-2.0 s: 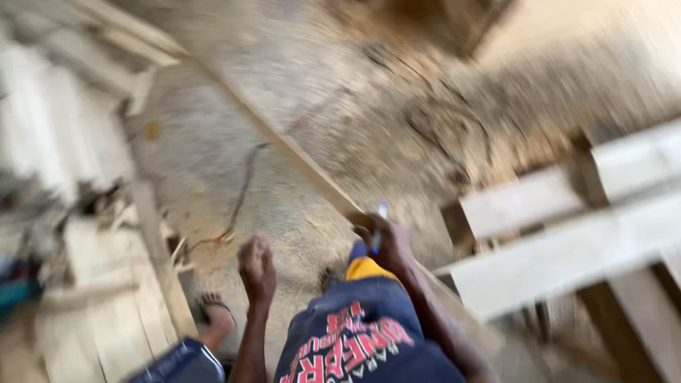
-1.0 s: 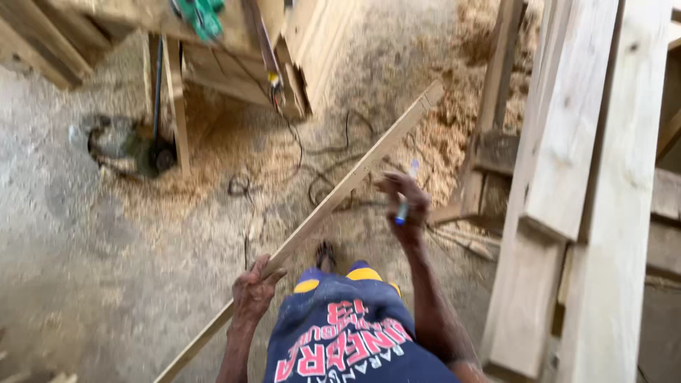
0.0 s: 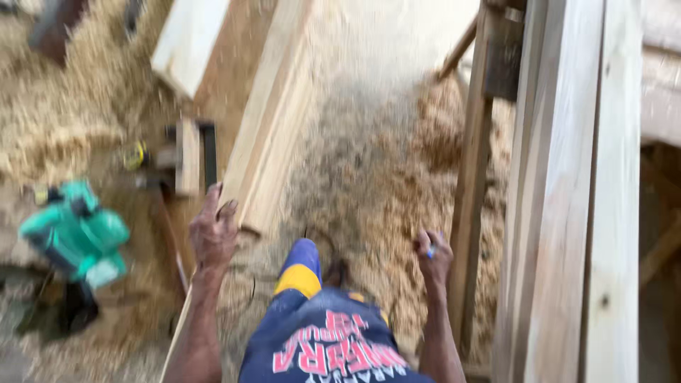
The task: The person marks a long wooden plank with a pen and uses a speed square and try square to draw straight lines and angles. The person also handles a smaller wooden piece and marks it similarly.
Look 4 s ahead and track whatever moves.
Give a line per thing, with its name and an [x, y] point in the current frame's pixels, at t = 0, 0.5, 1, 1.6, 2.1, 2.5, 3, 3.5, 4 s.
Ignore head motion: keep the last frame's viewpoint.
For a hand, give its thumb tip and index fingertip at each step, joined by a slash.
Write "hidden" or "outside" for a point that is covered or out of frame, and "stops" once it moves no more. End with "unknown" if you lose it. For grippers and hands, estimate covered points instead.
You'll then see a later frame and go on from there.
long thin wooden strip: [221, 197] [188, 47] [191, 21] [192, 10] outside [195, 14] [191, 30] [199, 26] [206, 28]
blue ballpoint pen: [430, 251] [411, 181] [359, 12] outside outside outside outside outside outside
left hand: [234, 197]/[216, 181] [188, 39]/[180, 18] [191, 1]/outside [187, 8]/[184, 6] outside outside outside [201, 3]/outside [209, 25]/[210, 37]
right hand: [420, 232]/[417, 237] [403, 161]/[400, 167] outside/[346, 6] outside outside outside outside outside outside

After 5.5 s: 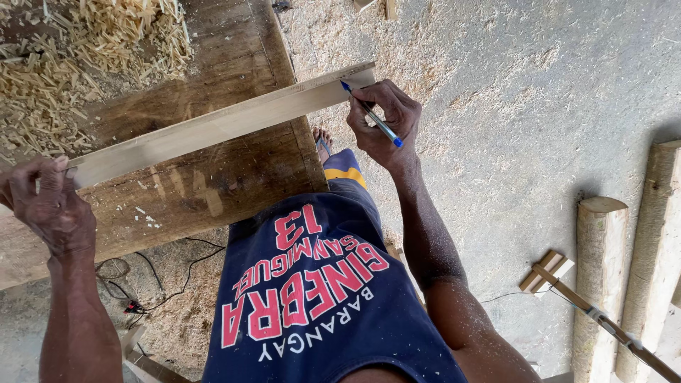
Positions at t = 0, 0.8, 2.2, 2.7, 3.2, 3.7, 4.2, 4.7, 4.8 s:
long thin wooden strip: [75, 163] [67, 162] [55, 156] [60, 158] [51, 141] [73, 95] [41, 122] [44, 133] [50, 131]
blue ballpoint pen: [371, 114] [368, 110] [364, 96] [334, 139] [188, 114] [219, 75] [215, 80] outside outside
left hand: [69, 172]/[68, 157] [64, 170]/[65, 153] [54, 162]/[45, 159] [61, 165]/[62, 163] [51, 126]/[74, 108] [42, 118]/[51, 106] outside outside outside
right hand: [354, 98]/[357, 97] [349, 95]/[353, 94] [346, 79]/[349, 80] [308, 121]/[308, 121] [165, 109]/[151, 100] [201, 70]/[190, 67] [194, 71]/[185, 63] outside outside

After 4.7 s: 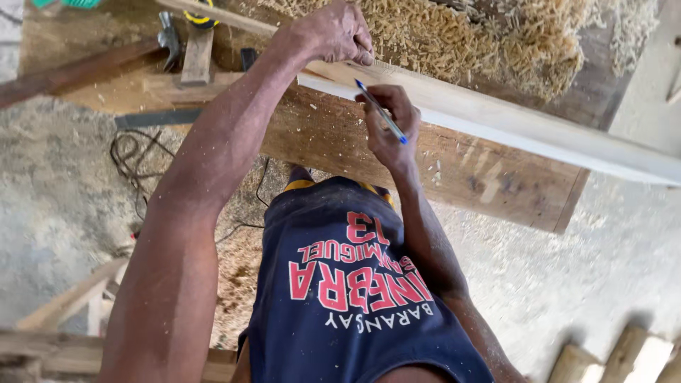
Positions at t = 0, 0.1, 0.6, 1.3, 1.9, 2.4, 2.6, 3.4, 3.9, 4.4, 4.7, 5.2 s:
long thin wooden strip: [426, 81] [422, 76] [400, 60] [389, 51] [389, 55] [390, 56] [390, 57] [391, 60] [391, 62] stops
blue ballpoint pen: [381, 111] [371, 104] [362, 103] [364, 107] [364, 109] [359, 109] [358, 108] [358, 110] [360, 111] [366, 111] [370, 115] [370, 117]
left hand: [366, 59]/[367, 49] [369, 64]/[373, 53] [378, 76]/[381, 69] [381, 79]/[384, 73] [381, 80]/[385, 74] [381, 82]/[384, 75] [381, 81]/[384, 74] [381, 82]/[385, 75] [382, 84]/[385, 77] stops
right hand: [374, 102]/[373, 93] [362, 92]/[361, 87] [352, 87]/[354, 81] [352, 89]/[353, 85] [352, 91]/[352, 86] [346, 90]/[348, 86] [345, 89]/[347, 85] [346, 89]/[346, 88] [347, 91]/[348, 89] [353, 95]/[352, 90] [356, 95]/[357, 91] [356, 95]/[358, 92]

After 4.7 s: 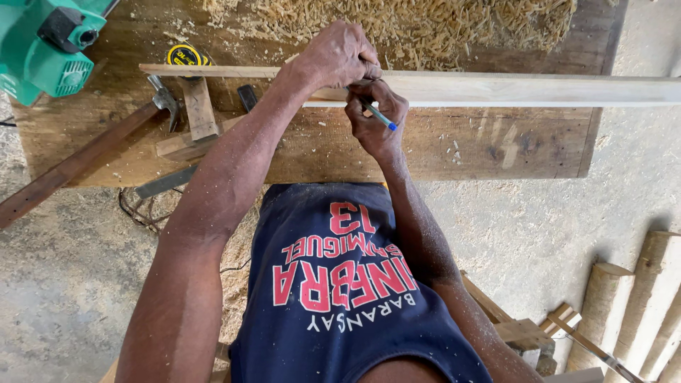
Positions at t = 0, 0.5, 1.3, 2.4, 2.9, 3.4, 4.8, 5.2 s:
long thin wooden strip: [415, 74] [415, 75] [334, 113] [439, 26] [333, 135] stops
blue ballpoint pen: [375, 111] [375, 112] [453, 66] [424, 37] hidden hidden [393, 338] [444, 347]
metal speed square: hidden hidden hidden hidden hidden hidden [428, 335] [470, 345]
left hand: [372, 73]/[376, 67] [376, 73]/[377, 68] [329, 91]/[340, 75] [322, 219]/[324, 210] [323, 210]/[324, 211] [343, 217]/[339, 214] [447, 336]/[435, 330] [484, 344]/[470, 333]
right hand: [355, 94]/[356, 90] [355, 94]/[357, 91] [420, 64]/[430, 60] [416, 37]/[409, 30] outside outside [410, 333]/[407, 330] [460, 349]/[449, 352]

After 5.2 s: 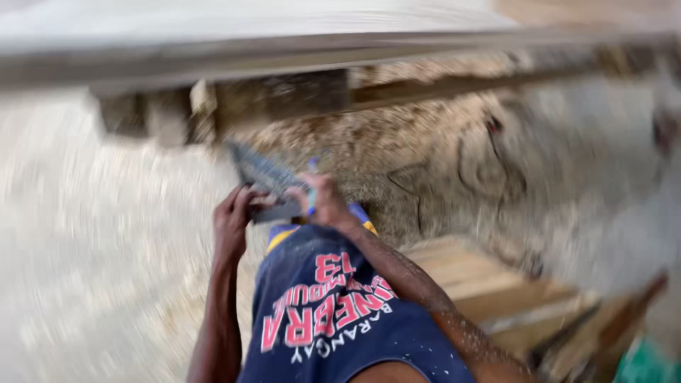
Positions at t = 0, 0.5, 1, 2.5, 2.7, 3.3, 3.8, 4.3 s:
blue ballpoint pen: [312, 188] [393, 194] [519, 205] outside outside outside outside outside
metal speed square: [266, 186] [367, 161] [512, 164] outside outside outside outside outside
left hand: [245, 189]/[260, 193] [359, 169]/[359, 158] [501, 159]/[497, 155] outside outside outside outside outside
right hand: [290, 190]/[297, 175] [382, 182]/[380, 187] [516, 185]/[511, 189] outside outside outside outside outside

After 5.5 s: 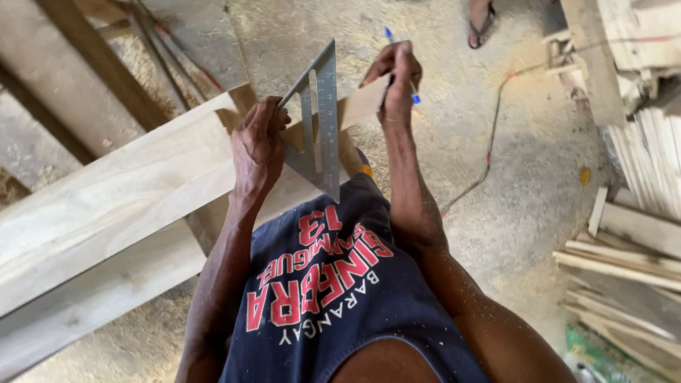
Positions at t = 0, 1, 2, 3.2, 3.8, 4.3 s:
blue ballpoint pen: [402, 66] [370, 156] [370, 140] [378, 144] [378, 166] [380, 139]
metal speed square: [314, 119] [334, 88] [319, 141] [333, 150] stops
long pale wooden plank: [160, 211] [132, 224] stops
left hand: [278, 113]/[282, 107] [320, 89]/[318, 68] [303, 107]/[311, 99] [318, 114]/[320, 107] [313, 117]/[317, 109] [307, 116]/[315, 107]
right hand: [406, 50]/[379, 62] [351, 143]/[350, 128] [355, 122]/[358, 107] [365, 124]/[372, 101] [365, 147]/[361, 128] [367, 122]/[369, 100]

